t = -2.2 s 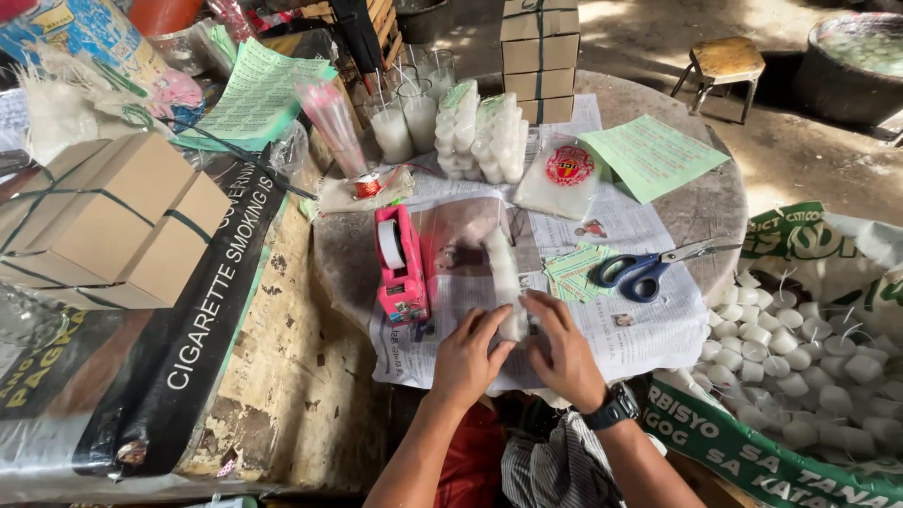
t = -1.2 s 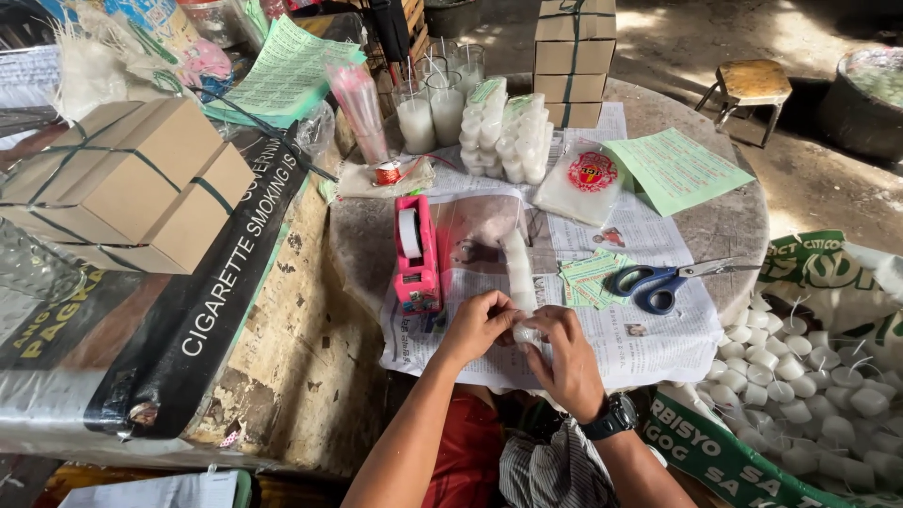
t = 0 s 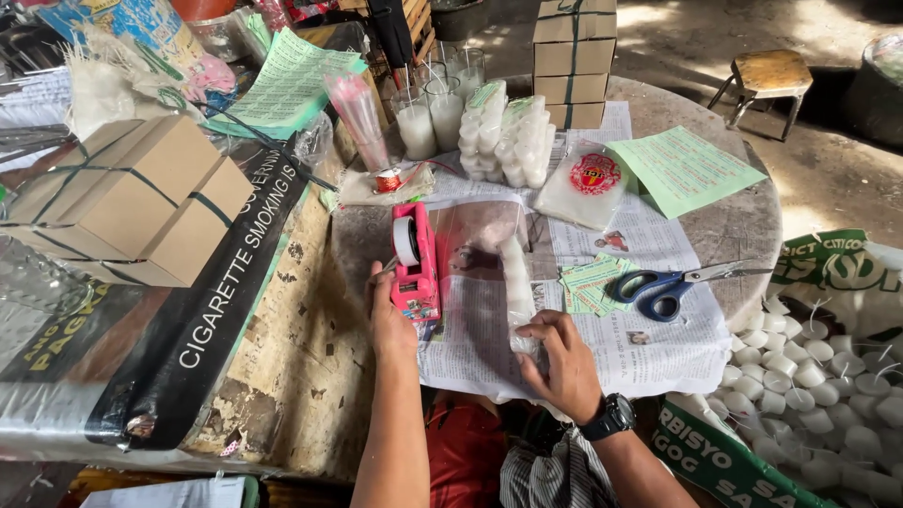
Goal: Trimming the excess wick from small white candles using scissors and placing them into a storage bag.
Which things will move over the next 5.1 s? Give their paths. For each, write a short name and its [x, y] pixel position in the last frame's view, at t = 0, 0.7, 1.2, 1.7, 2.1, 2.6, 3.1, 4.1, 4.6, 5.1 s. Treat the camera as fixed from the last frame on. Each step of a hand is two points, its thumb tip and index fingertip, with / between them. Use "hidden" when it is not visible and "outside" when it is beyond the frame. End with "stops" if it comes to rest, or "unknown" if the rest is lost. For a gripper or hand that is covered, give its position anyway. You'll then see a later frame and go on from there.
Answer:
clear plastic pack of white candles: [518, 294] [512, 290] [507, 287] [498, 291] [498, 292] [498, 289] [496, 288] [493, 290] stops
left hand: [388, 276]/[385, 272] [415, 303]/[415, 302] [399, 309]/[397, 308] [484, 349]/[501, 356] [493, 334]/[511, 338] [504, 333]/[511, 328] [500, 325]/[507, 326] [480, 309]/[492, 306] [491, 342]/[512, 318] [495, 359]/[493, 322]

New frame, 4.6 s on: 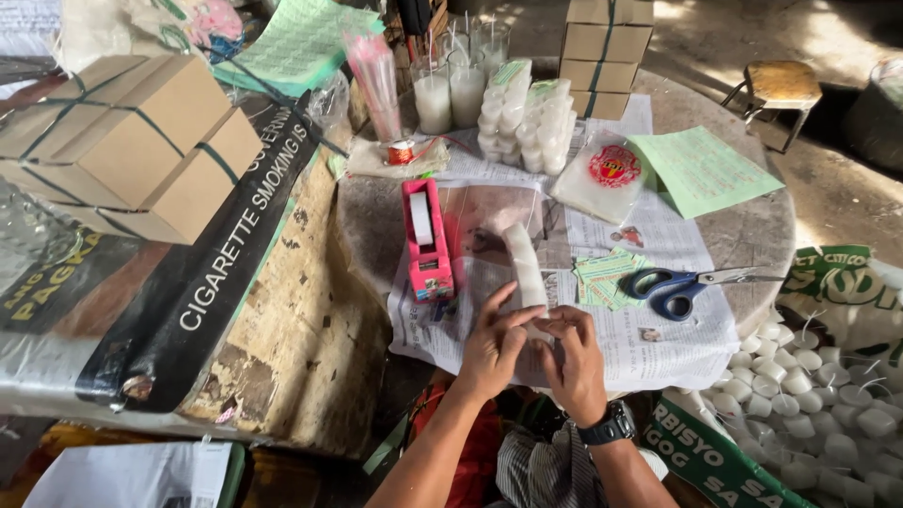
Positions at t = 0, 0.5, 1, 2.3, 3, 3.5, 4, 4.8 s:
clear plastic pack of white candles: [528, 277] [530, 282] [498, 286] [508, 270] [550, 155] [557, 100] [549, 108] [549, 108]
left hand: [520, 332]/[539, 309] [522, 349]/[517, 310] [526, 343]/[485, 293] [541, 305]/[522, 256] [599, 139]/[590, 112] [596, 100]/[576, 83] [630, 159]/[619, 119] [559, 344]/[545, 314]
right hand: [541, 342]/[543, 324] [541, 343]/[547, 316] [570, 319]/[565, 296] [579, 325]/[573, 303] [576, 315]/[575, 301] [586, 296]/[576, 293] [565, 317]/[566, 299] [558, 321]/[554, 314]

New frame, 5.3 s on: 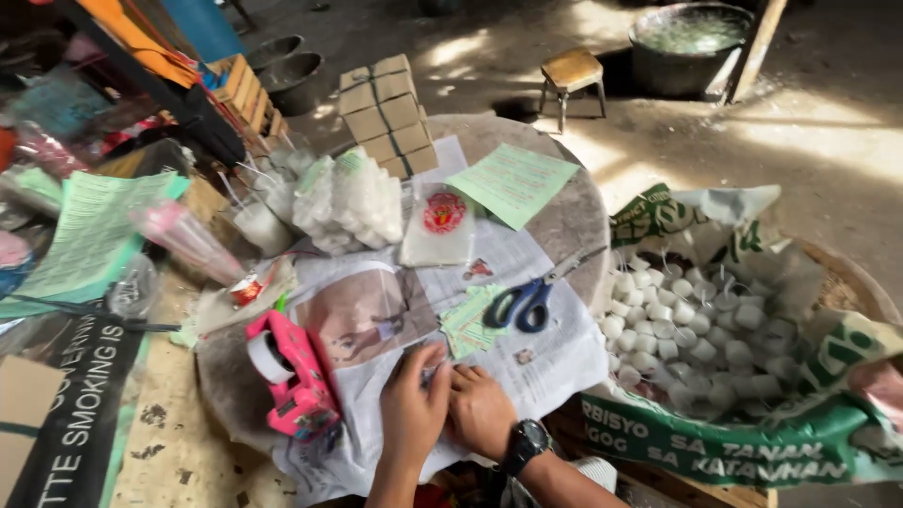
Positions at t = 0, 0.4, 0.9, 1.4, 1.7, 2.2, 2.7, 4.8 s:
blue-handled scissors: [545, 282] [548, 279] [481, 304] [404, 359] [403, 366] [383, 363] [381, 369] [395, 382]
stack of clear plastic bags with red logo: [440, 226] [440, 226] [440, 226] [440, 226] [440, 226] [435, 225] [482, 214] [486, 216]
left hand: [442, 365]/[442, 349] [534, 297]/[531, 287] [489, 363]/[486, 333] [413, 403]/[409, 398] [411, 410]/[407, 386] [393, 399]/[392, 380] [389, 400]/[386, 385] [416, 428]/[405, 394]
right hand: [440, 403]/[442, 397] [443, 412]/[442, 403] [444, 393]/[445, 400] [431, 408]/[423, 396] [458, 287]/[451, 290] [451, 235]/[469, 243] [507, 225]/[526, 225] [631, 338]/[649, 310]

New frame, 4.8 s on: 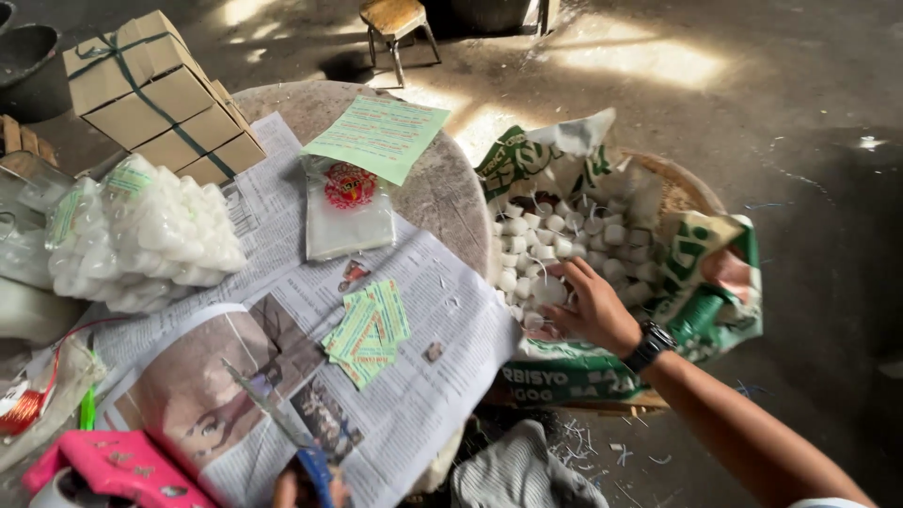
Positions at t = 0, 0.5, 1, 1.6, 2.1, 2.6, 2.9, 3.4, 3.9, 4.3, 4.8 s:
blue-handled scissors: [296, 440] [525, 497] [521, 479] [549, 475] [542, 468] [546, 474] [555, 473] [550, 476] [417, 430] [302, 426] [302, 422]
small white candle: [550, 291] [685, 472] [674, 470] [642, 507] [637, 504] outside outside [643, 500] [641, 485] [645, 491] [629, 493]
left hand: [339, 480]/[313, 448] outside outside outside outside outside outside outside outside outside/[285, 494] outside/[601, 492]
right hand: [538, 309]/[546, 273] [663, 495]/[685, 453] [653, 499]/[672, 453] outside/[615, 482] outside/[607, 477] outside/[627, 478] outside/[630, 494] outside/[633, 479] outside/[631, 457] outside/[639, 475] outside/[626, 474]

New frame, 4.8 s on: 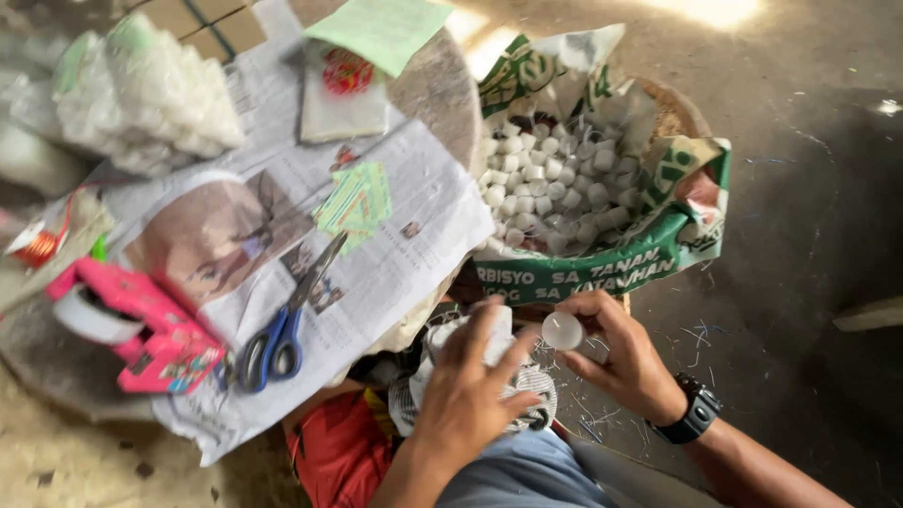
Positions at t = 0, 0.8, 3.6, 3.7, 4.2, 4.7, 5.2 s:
blue-handled scissors: [292, 308] [292, 308] [292, 308] [292, 308] [336, 336] [380, 363] [480, 326]
small white candle: [562, 332] [504, 379] [233, 227] stops
small white candle: hidden hidden hidden hidden [605, 224] [559, 253] [535, 287]
gray striped cloth: [473, 370] [473, 365] [509, 370] stops
left hand: [540, 401]/[537, 326] [457, 393]/[462, 370] unknown
right hand: [559, 354]/[560, 313] [498, 402]/[491, 364] [571, 159]/[566, 142] [566, 155]/[562, 140] [599, 244]/[602, 213] [588, 240]/[549, 222] [558, 281]/[535, 272]

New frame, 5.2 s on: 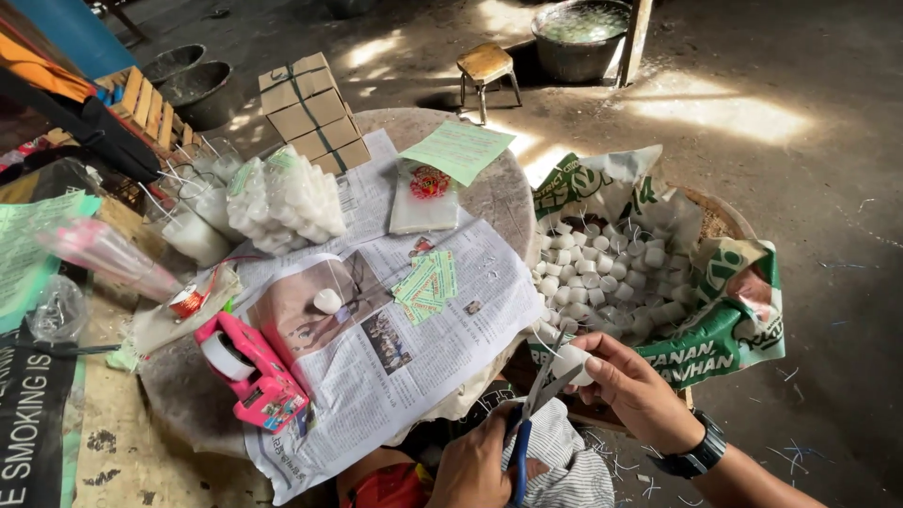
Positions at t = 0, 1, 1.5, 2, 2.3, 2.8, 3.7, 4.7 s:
blue-handled scissors: [528, 412] [532, 407] [533, 410] [536, 411] [540, 411] [522, 405] [525, 414] [478, 401]
left hand: [546, 461]/[513, 405] [536, 445]/[511, 397] [528, 449]/[511, 426] [528, 455]/[510, 400] [537, 454]/[517, 433] [530, 448]/[504, 395] [540, 461]/[511, 411] [492, 447]/[459, 404]
right hand: [592, 359]/[573, 351] [584, 364]/[570, 346] [581, 371]/[585, 352] [578, 375]/[585, 348] [579, 372]/[591, 346] [578, 368]/[573, 331] [582, 360]/[575, 337] [579, 365]/[567, 336]

